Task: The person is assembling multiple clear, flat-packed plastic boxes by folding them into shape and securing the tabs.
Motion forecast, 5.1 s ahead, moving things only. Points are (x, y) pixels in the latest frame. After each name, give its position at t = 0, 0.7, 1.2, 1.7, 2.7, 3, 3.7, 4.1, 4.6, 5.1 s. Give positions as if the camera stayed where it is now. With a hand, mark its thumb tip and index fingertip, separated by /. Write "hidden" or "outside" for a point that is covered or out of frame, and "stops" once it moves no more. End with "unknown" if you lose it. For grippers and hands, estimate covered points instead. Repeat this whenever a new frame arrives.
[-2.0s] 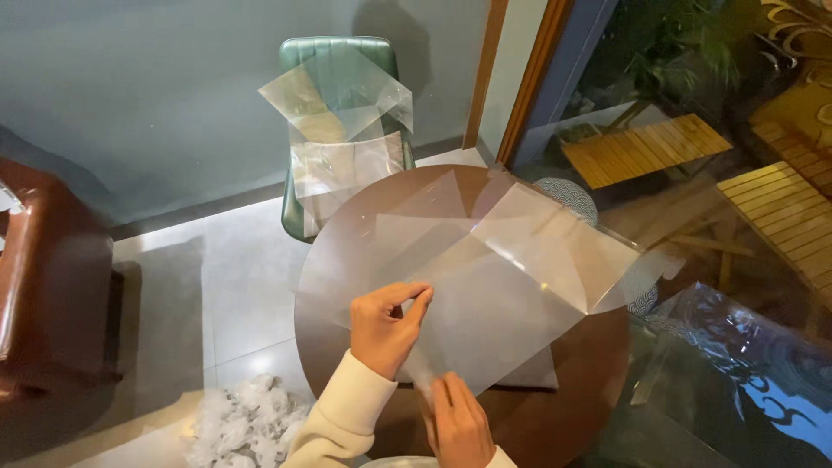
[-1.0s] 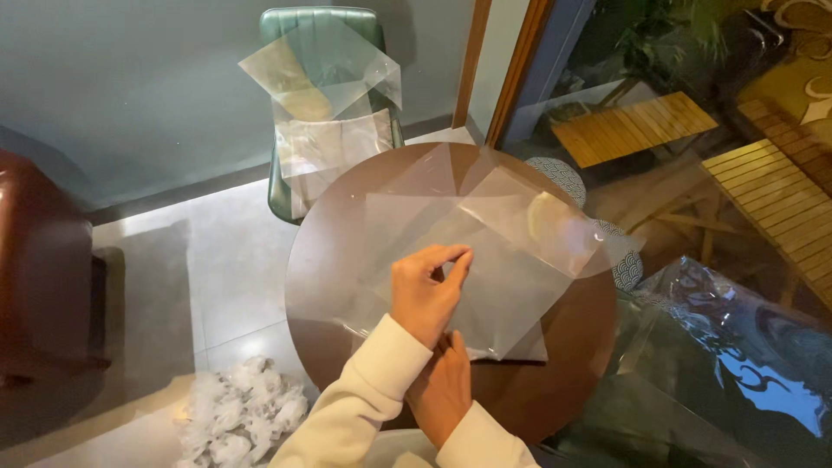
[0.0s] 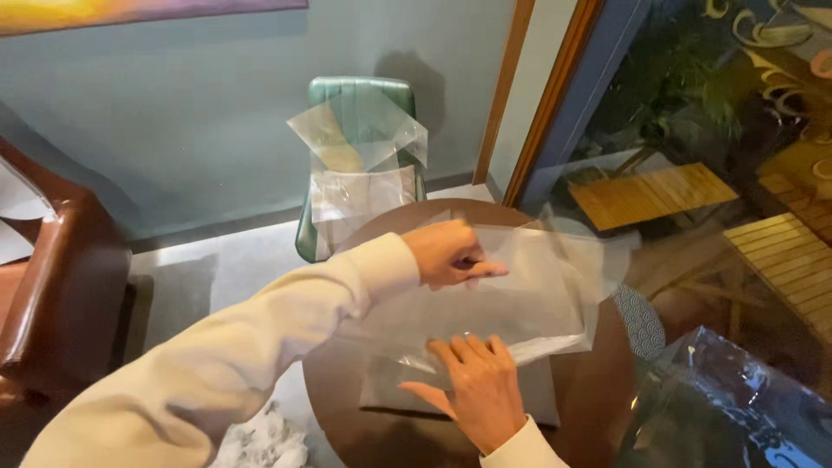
clear flat-packed plastic box: (487, 292) (510, 275) (479, 296) (475, 259) (473, 240) (498, 244) (543, 264) (551, 271) (532, 246) (529, 236)
thin translucent protective film: (514, 346) (552, 284) (552, 288) (535, 262) (555, 271) (578, 251) (606, 257) (594, 272) (584, 237) (582, 222)
left hand: (504, 271)/(459, 286) (516, 225)/(479, 228) (484, 219)/(429, 215) (447, 179)/(394, 199) (441, 152)/(383, 178) (451, 140)/(390, 165) (472, 156)/(408, 166) (476, 160)/(413, 166) (462, 135)/(406, 148) (462, 126)/(409, 146)
right hand: (404, 374)/(438, 349) (439, 259)/(448, 262) (416, 284)/(436, 298) (404, 345)/(438, 356) (517, 344)/(518, 344) (515, 349)/(530, 347) (465, 390)/(523, 392) (453, 366)/(526, 371) (479, 331)/(515, 349) (497, 303)/(517, 331)

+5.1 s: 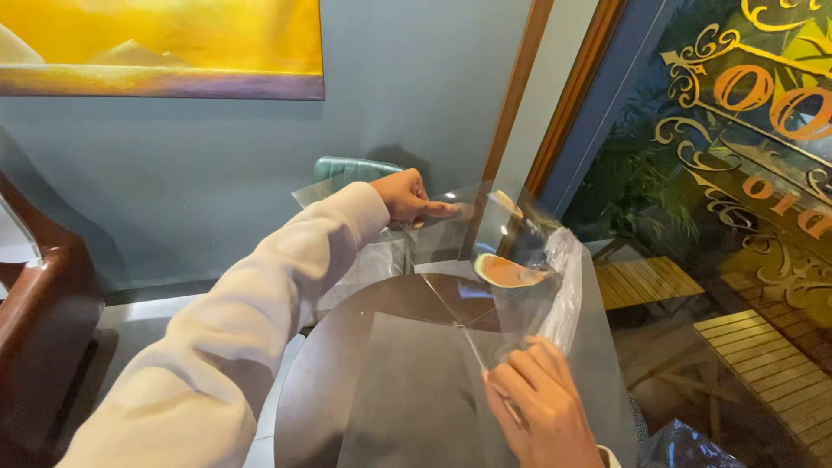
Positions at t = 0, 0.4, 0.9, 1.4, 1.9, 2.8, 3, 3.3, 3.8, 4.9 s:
clear flat-packed plastic box: (514, 312) (474, 315) (501, 321) (492, 329) (454, 334) (446, 354) (449, 367) (445, 376) (450, 378) (453, 385)
thin translucent protective film: (559, 302) (557, 319) (567, 325) (575, 333) (538, 328) (492, 297) (475, 320) (458, 325) (482, 334) (499, 342)
left hand: (458, 212)/(412, 225) (472, 207)/(428, 216) (477, 221)/(433, 227) (478, 222)/(438, 230) (470, 209)/(439, 220) (412, 281)/(457, 294) (425, 299)/(466, 311) (447, 306)/(456, 335) (471, 315)/(463, 342) (460, 303)/(484, 333)
right hand: (486, 371)/(504, 400) (501, 387)/(528, 404) (507, 399)/(534, 425) (533, 396)/(544, 423) (482, 393)/(521, 415) (443, 333)/(479, 367) (424, 347)/(459, 373) (420, 361)/(436, 375) (435, 347)/(456, 368) (526, 382)/(535, 412)

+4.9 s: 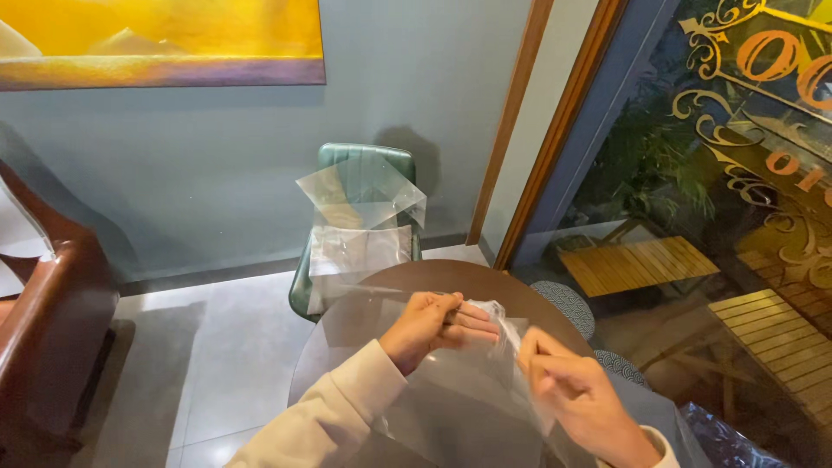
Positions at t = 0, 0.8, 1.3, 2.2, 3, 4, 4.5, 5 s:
clear flat-packed plastic box: (462, 377) (486, 379) (480, 382) (469, 372) (455, 374) (466, 371) (456, 365) (460, 355)
thin translucent protective film: (507, 335) (508, 330) (491, 321) (472, 324) (468, 322) (489, 321) (481, 319) (495, 328)
left hand: (467, 293)/(492, 324) (462, 290)/(488, 316) (433, 309)/(459, 309) (416, 295)/(438, 292) (408, 296)/(434, 291) (401, 283)/(424, 286) (410, 307)/(431, 310) (403, 307)/(424, 312)
right hand: (536, 377)/(546, 406) (527, 382)/(508, 381) (467, 357)/(472, 372) (497, 339)/(491, 349) (465, 348)/(461, 363) (502, 357)/(497, 375) (496, 324)/(493, 354) (497, 387)/(489, 397)

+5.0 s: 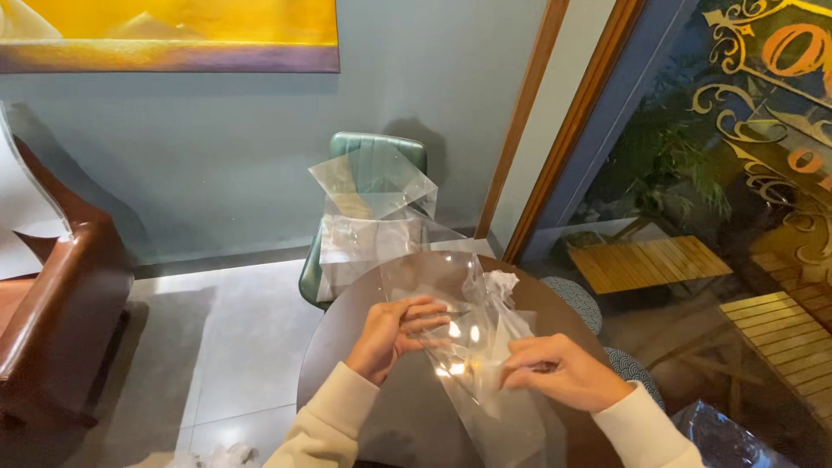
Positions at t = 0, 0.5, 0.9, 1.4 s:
right hand: (505, 376)/(497, 386) (528, 335)/(541, 352) (505, 334)/(506, 347) (463, 386)/(492, 397)

